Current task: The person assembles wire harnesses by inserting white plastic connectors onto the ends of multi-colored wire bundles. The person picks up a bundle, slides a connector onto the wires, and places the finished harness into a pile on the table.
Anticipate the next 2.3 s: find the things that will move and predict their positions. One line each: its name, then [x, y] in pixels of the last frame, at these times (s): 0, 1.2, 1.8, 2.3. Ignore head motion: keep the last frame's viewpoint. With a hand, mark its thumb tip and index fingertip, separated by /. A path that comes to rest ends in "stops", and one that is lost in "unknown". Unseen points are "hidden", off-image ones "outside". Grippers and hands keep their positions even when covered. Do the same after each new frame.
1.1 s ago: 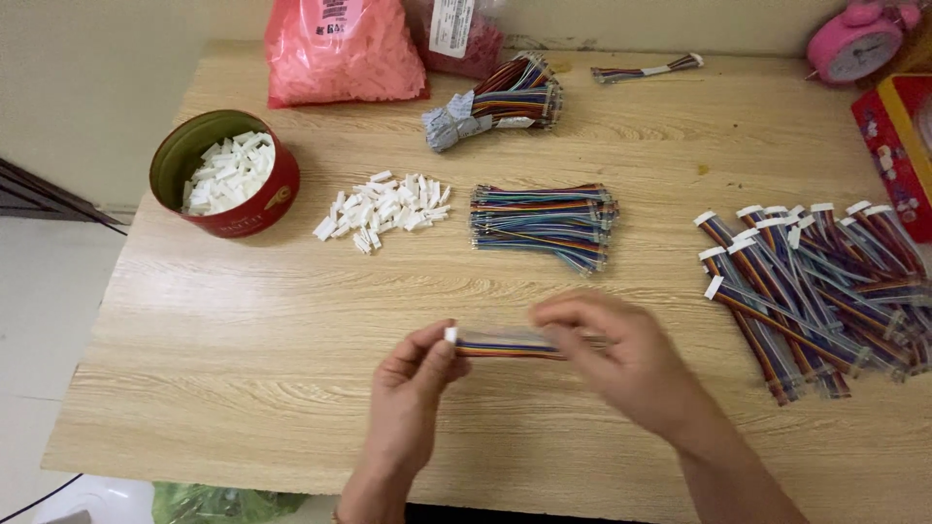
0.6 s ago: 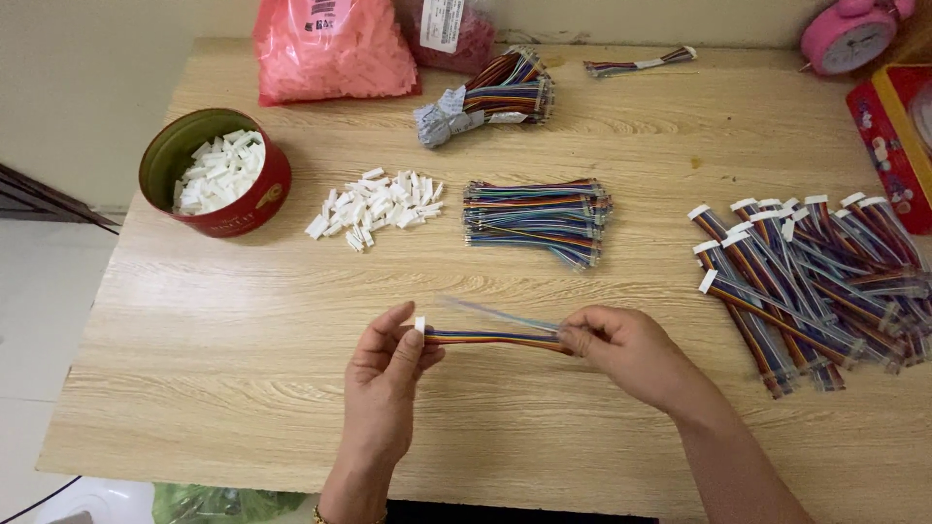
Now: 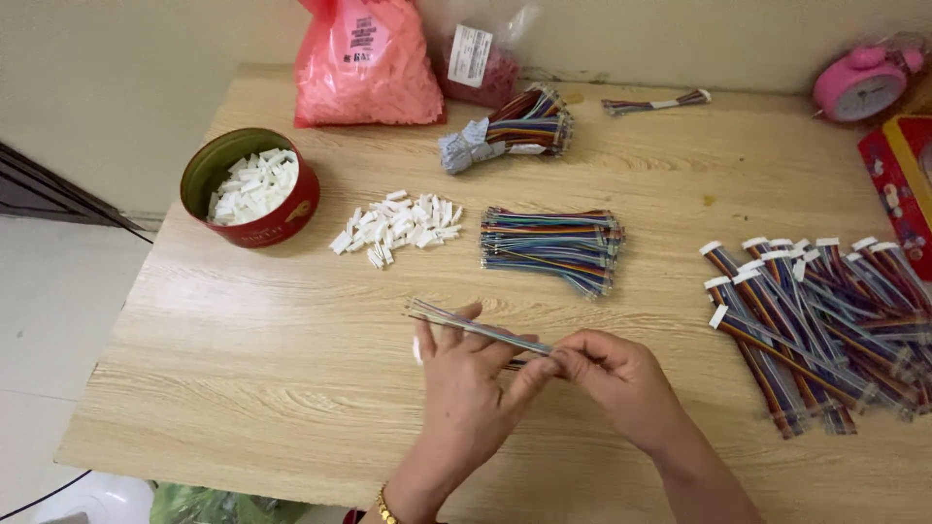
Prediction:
multi-colored wire harness with white connector: [498, 346] [519, 358] [521, 366] [522, 376]
left hand: [553, 366]/[536, 347] [503, 337]/[509, 344] [496, 344]/[517, 355] [508, 353]/[511, 360]
right hand: [560, 357]/[552, 365] [554, 343]/[550, 316] [530, 355]/[530, 364] [534, 363]/[535, 374]

